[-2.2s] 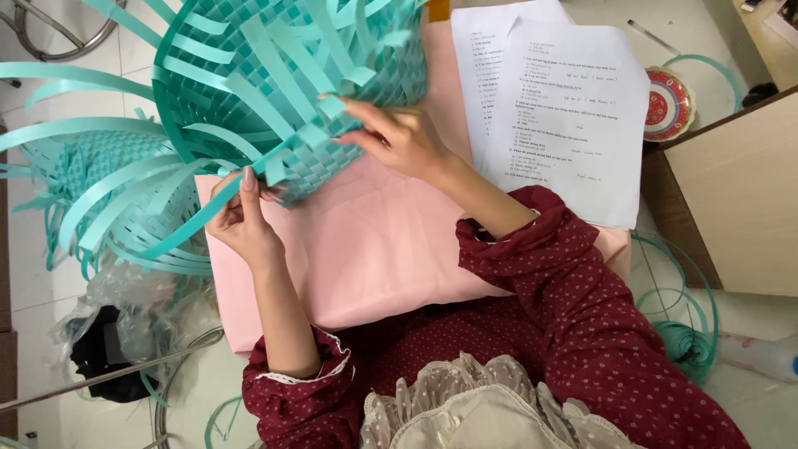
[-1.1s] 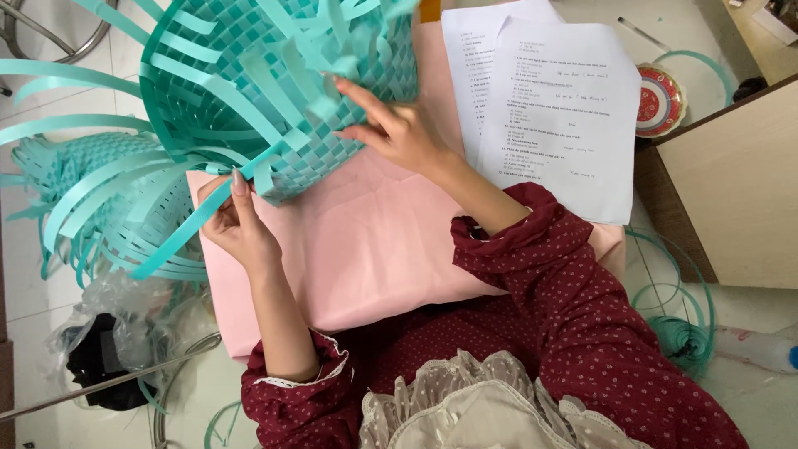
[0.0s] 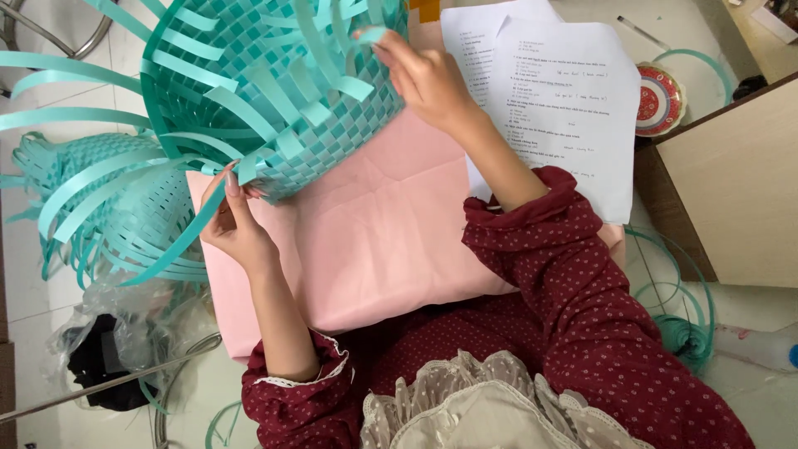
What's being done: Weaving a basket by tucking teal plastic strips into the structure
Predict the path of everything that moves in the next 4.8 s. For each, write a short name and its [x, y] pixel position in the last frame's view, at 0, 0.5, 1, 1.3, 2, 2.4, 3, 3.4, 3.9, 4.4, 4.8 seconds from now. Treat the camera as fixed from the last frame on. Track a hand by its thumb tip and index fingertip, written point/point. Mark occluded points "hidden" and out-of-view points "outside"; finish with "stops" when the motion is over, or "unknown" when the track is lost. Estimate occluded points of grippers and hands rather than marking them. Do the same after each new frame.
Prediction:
teal woven basket with dark green rim and loose strip ends: [274, 87] [271, 89] [274, 87] [280, 91] [290, 89] [292, 88] stops
left hand: [229, 180]/[235, 171] [229, 179]/[236, 169] [243, 186]/[232, 172] [275, 193]/[255, 179] [241, 152]/[288, 135] [289, 172]/[315, 165] [286, 167]/[311, 159] [289, 163]/[313, 148] [291, 164]/[322, 148] [286, 157]/[302, 125] [278, 151]/[295, 144]
right hand: [388, 56]/[362, 40] [390, 79]/[392, 41] [282, 180]/[251, 160] [305, 181]/[283, 166] [324, 185]/[310, 166] [327, 190]/[313, 167] [325, 192]/[308, 164] [329, 186]/[314, 156] stops

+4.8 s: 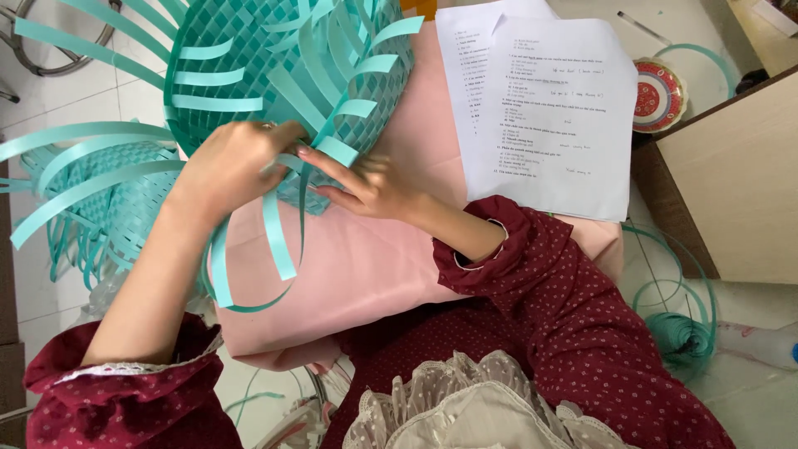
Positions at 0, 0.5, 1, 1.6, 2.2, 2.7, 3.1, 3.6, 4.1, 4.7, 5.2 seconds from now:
left hand: [271, 150]/[287, 143] [264, 136]/[259, 47] [253, 133]/[210, 52] [156, 175]/[130, 137] [298, 190]/[154, 72] [303, 164]/[305, 155] [300, 166]/[306, 156] [304, 171]/[309, 150] [299, 169]/[311, 159] stops
right hand: [317, 189]/[304, 151] [317, 176]/[306, 154] [293, 157]/[296, 115] [310, 152]/[298, 153] [318, 170]/[305, 148] [315, 156]/[302, 148] [355, 204]/[332, 175] [334, 181]/[336, 164] [329, 186]/[342, 182] [319, 162]/[332, 160] [324, 165]/[334, 165]

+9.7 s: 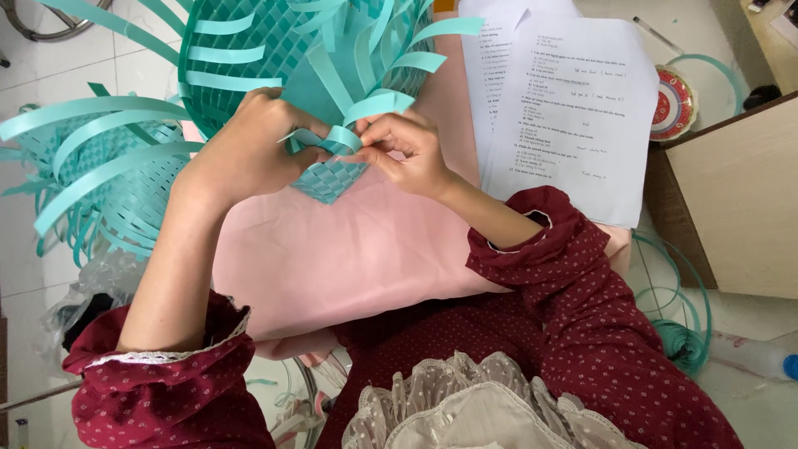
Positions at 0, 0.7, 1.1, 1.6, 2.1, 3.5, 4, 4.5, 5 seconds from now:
teal woven basket with dark green rim and loose strip ends: [305, 77] [306, 76] [308, 74] [306, 75] [306, 76] [309, 71] [306, 69] [285, 78] [284, 80]
left hand: [318, 157]/[330, 145] [325, 157]/[331, 139] [316, 157]/[327, 142] [320, 169]/[330, 147] [350, 161]/[334, 146] [338, 154]/[330, 146] [318, 151]/[317, 148] [242, 167]/[257, 169] [246, 168]/[252, 160]
right hand: [358, 152]/[363, 143] [343, 147]/[354, 143] [345, 142]/[352, 144] [341, 154]/[343, 143] [345, 151]/[354, 150] [353, 177]/[360, 191] [370, 162]/[376, 156] [390, 87]/[383, 45] [399, 90]/[401, 79]

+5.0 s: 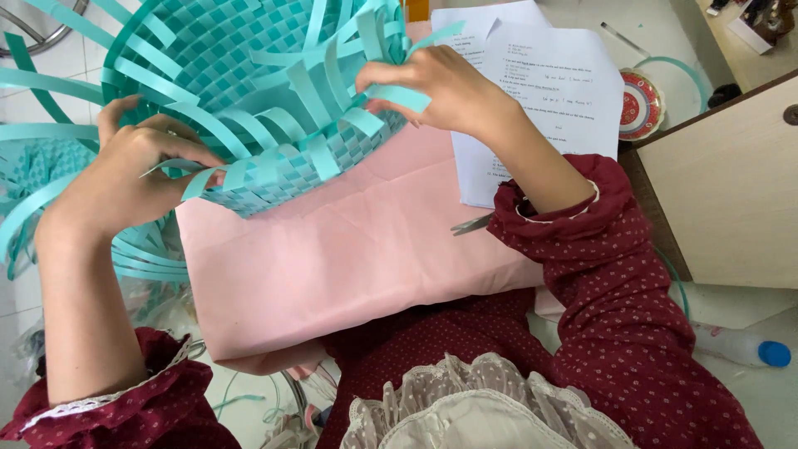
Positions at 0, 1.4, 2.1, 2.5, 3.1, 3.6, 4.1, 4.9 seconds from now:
left hand: [219, 184]/[225, 175] [203, 187]/[218, 173] [202, 197]/[231, 174] [229, 185]/[226, 189] [222, 181]/[219, 163] [291, 201]/[248, 181] [322, 179]/[268, 159] [321, 175]/[273, 157]
right hand: [371, 102]/[372, 91] [395, 98]/[370, 81] [385, 85]/[387, 84] [370, 114]/[359, 99] [379, 118]/[360, 94] [325, 176]/[319, 125] [331, 159]/[310, 133] [329, 155]/[310, 130]

